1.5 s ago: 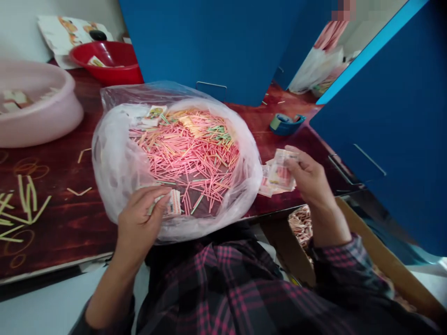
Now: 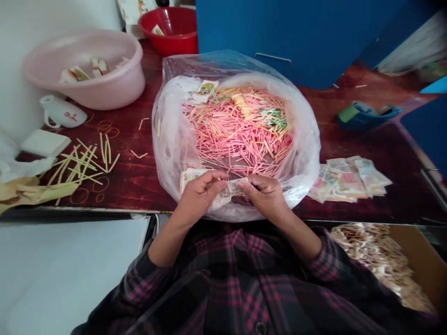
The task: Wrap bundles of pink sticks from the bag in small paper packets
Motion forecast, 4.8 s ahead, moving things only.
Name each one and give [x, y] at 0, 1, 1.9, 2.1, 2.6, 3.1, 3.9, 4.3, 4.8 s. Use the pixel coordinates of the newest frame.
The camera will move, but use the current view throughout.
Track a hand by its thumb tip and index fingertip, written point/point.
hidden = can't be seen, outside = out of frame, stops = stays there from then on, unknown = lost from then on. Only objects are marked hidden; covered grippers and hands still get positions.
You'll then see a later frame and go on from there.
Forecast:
small printed paper packet: [230, 189] [258, 217] [258, 218] [258, 218] [257, 218] [256, 218] [253, 190] [237, 176] [234, 174]
bundle of pink sticks: hidden hidden hidden hidden [249, 161] [250, 151] [253, 159] [277, 145] [262, 148]
left hand: [228, 182]/[229, 180] [258, 215]/[254, 219] [260, 217]/[254, 221] [260, 217]/[252, 223] [259, 215]/[251, 220] [260, 215]/[253, 218] [254, 186]/[252, 191] [235, 170]/[231, 171] [231, 171]/[226, 171]
right hand: [233, 182]/[240, 196] [261, 176]/[249, 169] [239, 171]/[243, 161] [240, 179]/[246, 165] [248, 162]/[247, 160] [248, 156]/[249, 161] [242, 167]/[244, 174] [255, 136]/[261, 157] [255, 144]/[247, 153]

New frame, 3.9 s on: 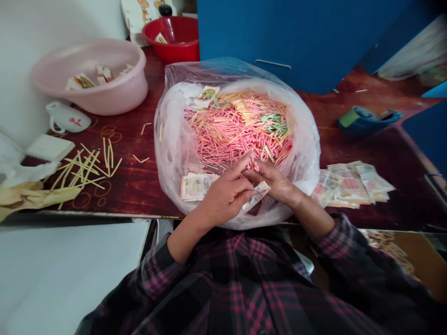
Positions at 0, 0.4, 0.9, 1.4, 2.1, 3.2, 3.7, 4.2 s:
small printed paper packet: [254, 196] [238, 182] [235, 180] [240, 176] [246, 186] stops
bundle of pink sticks: [254, 166] [278, 151] [262, 155] [252, 184] [303, 148] [258, 165] [250, 178] [251, 180]
left hand: [255, 193]/[253, 197] [235, 176]/[231, 178] [231, 177]/[227, 177] [233, 175]/[236, 176] [246, 179]/[235, 176] stops
right hand: [242, 173]/[245, 179] [255, 143]/[262, 163] [255, 151]/[248, 159] [239, 184]/[245, 192] [322, 110]/[279, 141] [256, 155]/[240, 148] [255, 158]/[241, 157] [271, 154]/[256, 152]

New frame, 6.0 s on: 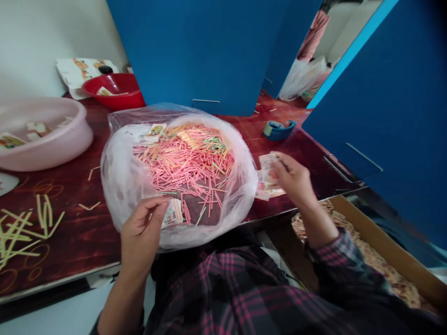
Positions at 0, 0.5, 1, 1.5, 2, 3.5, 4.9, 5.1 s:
small printed paper packet: hidden [172, 213] [166, 209] [184, 210] [188, 211] [188, 213] [214, 223] [214, 223]
left hand: [166, 204]/[168, 201] [169, 214]/[171, 214] [163, 210]/[166, 211] [177, 208]/[169, 189] [186, 209]/[187, 209] [182, 212]/[185, 215] [209, 224]/[209, 229] [209, 224]/[209, 229]
right hand: [273, 163]/[268, 157] [233, 179]/[228, 173] [169, 203]/[189, 215] [185, 207]/[187, 209] [187, 203]/[203, 216] [202, 176]/[201, 177] [202, 185]/[200, 185] [201, 184]/[201, 186]

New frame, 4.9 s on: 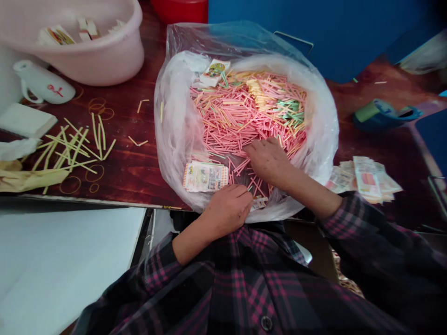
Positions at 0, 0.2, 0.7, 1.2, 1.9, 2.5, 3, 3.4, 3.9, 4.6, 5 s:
small printed paper packet: [257, 202] [257, 201] [256, 203] [262, 199] [247, 153] [259, 154] [265, 164] [246, 148] [242, 147] [251, 165] [249, 165]
bundle of pink sticks: hidden [257, 141] [259, 141] [266, 143] [275, 145] hidden hidden hidden hidden [279, 166] [288, 159]
left hand: [252, 201]/[248, 205] [253, 201]/[248, 204] [251, 200]/[248, 204] [248, 188]/[249, 196] [250, 152]/[258, 142] [252, 152]/[246, 159] [255, 161]/[256, 165] [240, 146]/[236, 149] [239, 147]/[231, 151] [249, 163]/[242, 162] [248, 161]/[241, 163]
right hand: [251, 154]/[246, 153] [249, 153]/[247, 154] [248, 141]/[253, 147] [254, 135]/[250, 146] [264, 133]/[257, 134] [243, 159]/[251, 164] unknown

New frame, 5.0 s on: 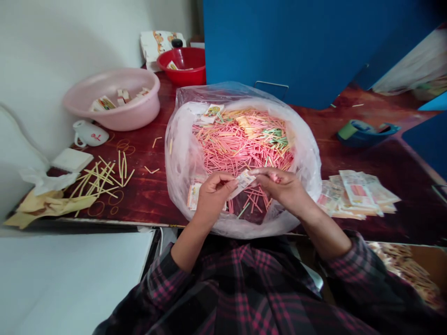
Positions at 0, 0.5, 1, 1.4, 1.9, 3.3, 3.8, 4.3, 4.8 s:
small printed paper packet: [241, 183] [251, 186] [248, 190] [249, 186] [249, 180] [251, 190] [246, 191] [242, 195] [237, 187]
bundle of pink sticks: [272, 177] [285, 159] [278, 171] [253, 182] hidden hidden hidden hidden hidden
left hand: [239, 181]/[235, 183] [244, 184]/[239, 182] [247, 183]/[240, 180] [248, 182]/[242, 181] [245, 178]/[240, 174] [246, 188]/[240, 184] [244, 189]/[239, 191] [242, 190]/[240, 191] [235, 182]/[230, 181]
right hand: [254, 175]/[252, 178] [307, 131]/[265, 133] [277, 155]/[256, 163] [254, 164]/[242, 158] [249, 176]/[248, 172] [260, 184]/[256, 186] [259, 187]/[253, 184] [251, 192]/[250, 197] [256, 177]/[254, 182]

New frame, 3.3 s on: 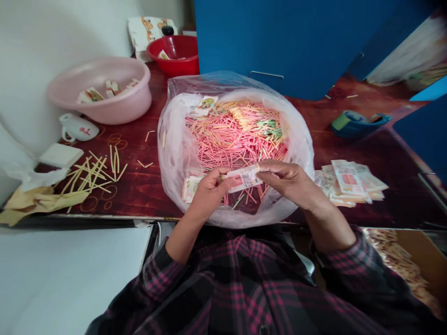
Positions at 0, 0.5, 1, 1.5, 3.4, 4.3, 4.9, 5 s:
small printed paper packet: [242, 179] [237, 180] [234, 184] [229, 176] hidden [344, 170] hidden hidden
small printed paper packet: hidden hidden hidden hidden [209, 187] [220, 184] [229, 183] [230, 184]
left hand: [239, 179]/[234, 176] [238, 180]/[233, 183] [235, 181]/[234, 183] [228, 174]/[223, 173] [202, 178]/[205, 179] [216, 177]/[218, 174] [223, 178]/[224, 183] [224, 179]/[225, 184]
right hand: [253, 174]/[249, 177] [252, 177]/[247, 175] [245, 183]/[244, 188] [249, 168]/[248, 173] [313, 163]/[304, 158] [220, 171]/[230, 185] [288, 131]/[281, 132] [295, 130]/[289, 132]

